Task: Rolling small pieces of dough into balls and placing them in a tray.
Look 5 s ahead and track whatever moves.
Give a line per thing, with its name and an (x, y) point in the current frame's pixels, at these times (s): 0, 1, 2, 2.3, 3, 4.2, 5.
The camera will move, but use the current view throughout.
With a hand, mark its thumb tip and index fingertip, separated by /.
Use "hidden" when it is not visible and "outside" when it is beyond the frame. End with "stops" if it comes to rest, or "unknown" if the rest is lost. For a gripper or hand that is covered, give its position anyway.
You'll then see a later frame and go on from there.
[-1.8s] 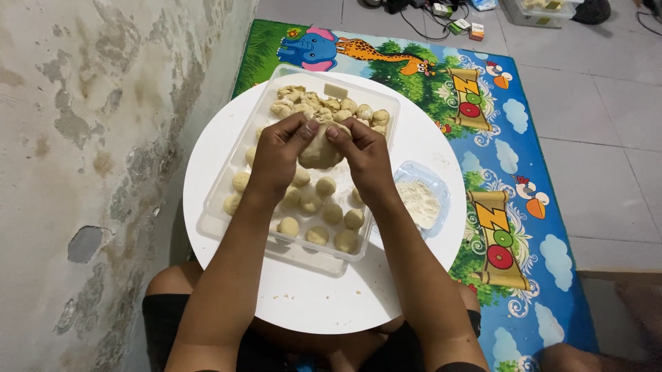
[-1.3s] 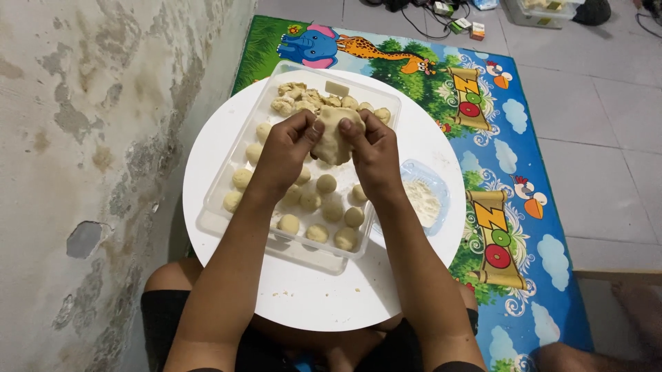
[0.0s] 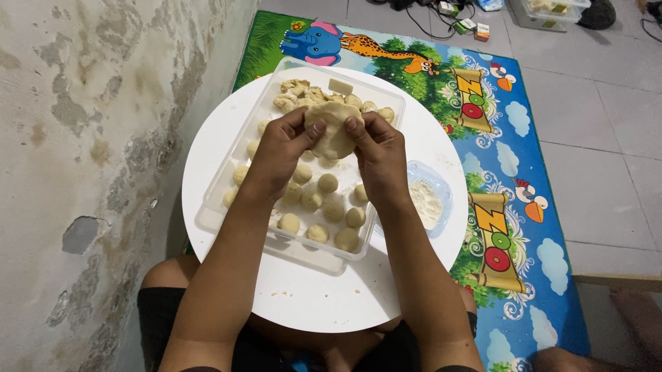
piece of pale dough: (332, 129) (328, 144) (324, 150) (332, 144) (335, 135) (326, 114) (317, 128)
left hand: (329, 123)/(325, 130) (325, 120)/(327, 127) (323, 122)/(323, 142) (327, 123)/(326, 139) (330, 131)/(327, 140) (331, 130)/(319, 113) (310, 119)/(307, 110)
right hand: (350, 121)/(345, 124) (332, 131)/(334, 136) (328, 133)/(325, 124) (342, 123)/(336, 129) (355, 114)/(348, 114) (336, 130)/(344, 116) (335, 131)/(334, 135)

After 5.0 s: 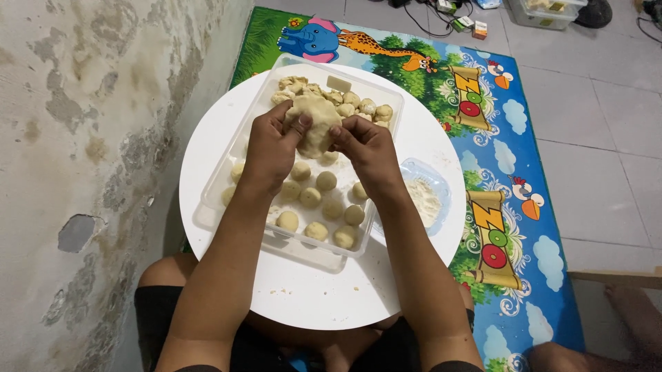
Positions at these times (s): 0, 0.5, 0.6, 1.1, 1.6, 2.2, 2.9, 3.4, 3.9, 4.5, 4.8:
piece of pale dough: (316, 125) (317, 136) (321, 139) (318, 142) (323, 145) (327, 143) (328, 135) (326, 140) (331, 140) (328, 136) (322, 145)
left hand: (308, 116)/(305, 107) (326, 126)/(319, 123) (323, 122)/(321, 123) (312, 118)/(315, 126) (319, 117)/(319, 128) (323, 122)/(322, 132) (323, 122)/(321, 130) (320, 120)/(321, 127) (320, 120)/(323, 130) (312, 115)/(317, 126) (314, 116)/(317, 132)
right hand: (334, 128)/(333, 132) (329, 130)/(331, 127) (328, 131)/(331, 129) (329, 134)/(331, 127) (331, 134)/(331, 132) (336, 126)/(335, 124) (333, 128)/(335, 116) (326, 137)/(329, 127) (339, 124)/(339, 129) (343, 120)/(340, 121) (321, 140)/(327, 134)

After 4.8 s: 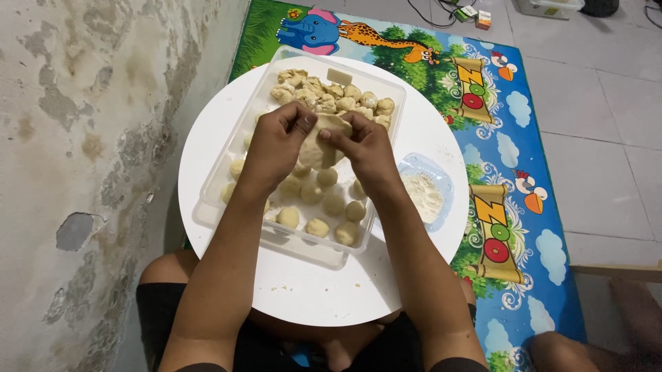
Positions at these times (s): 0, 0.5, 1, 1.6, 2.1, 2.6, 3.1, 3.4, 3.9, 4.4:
piece of pale dough: (322, 142) (323, 126) (330, 122) (301, 109) (308, 117) (319, 131) (309, 121) (301, 119) (312, 154) (318, 144)
left hand: (313, 112)/(317, 128) (302, 104)/(308, 120) (321, 119)/(317, 128) (282, 96)/(298, 100) (288, 100)/(300, 92) (320, 130)/(314, 119) (307, 110)/(308, 111) (312, 113)/(304, 108) (321, 148)/(318, 134) (319, 130)/(319, 115)
right hand: (321, 137)/(328, 130) (328, 131)/(331, 121) (341, 120)/(339, 109) (341, 131)/(329, 95) (335, 122)/(337, 109) (330, 125)/(338, 115) (328, 125)/(316, 109) (331, 129)/(316, 109) (321, 138)/(314, 131) (334, 128)/(321, 124)

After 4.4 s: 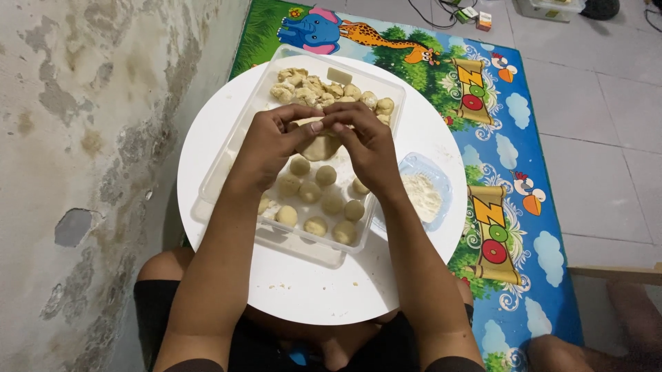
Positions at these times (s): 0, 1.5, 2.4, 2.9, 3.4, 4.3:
piece of pale dough: (319, 142) (314, 130) (315, 129) (328, 132) (310, 119) (312, 131)
left hand: (320, 128)/(321, 112) (308, 114)/(316, 109) (306, 110)/(306, 104) (318, 120)/(314, 114) (305, 109)/(310, 100) (303, 117)/(310, 114)
right hand: (335, 126)/(322, 121) (325, 121)/(314, 112) (328, 120)/(328, 109) (332, 119)/(335, 112) (329, 128)/(307, 105) (328, 136)/(319, 132)

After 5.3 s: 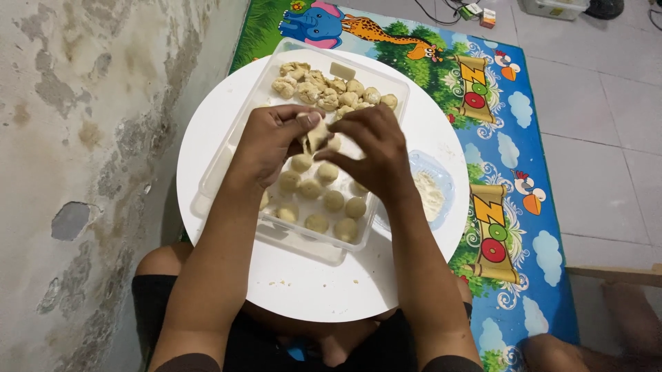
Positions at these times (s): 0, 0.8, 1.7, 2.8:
piece of pale dough: (314, 132) (322, 129) (303, 146) (297, 144)
left hand: (316, 117)/(317, 113) (325, 128)/(328, 112) (310, 100)/(332, 87) (295, 99)/(331, 83)
right hand: (317, 149)/(332, 128) (328, 123)/(348, 109) (309, 139)/(304, 132) (301, 152)/(304, 138)

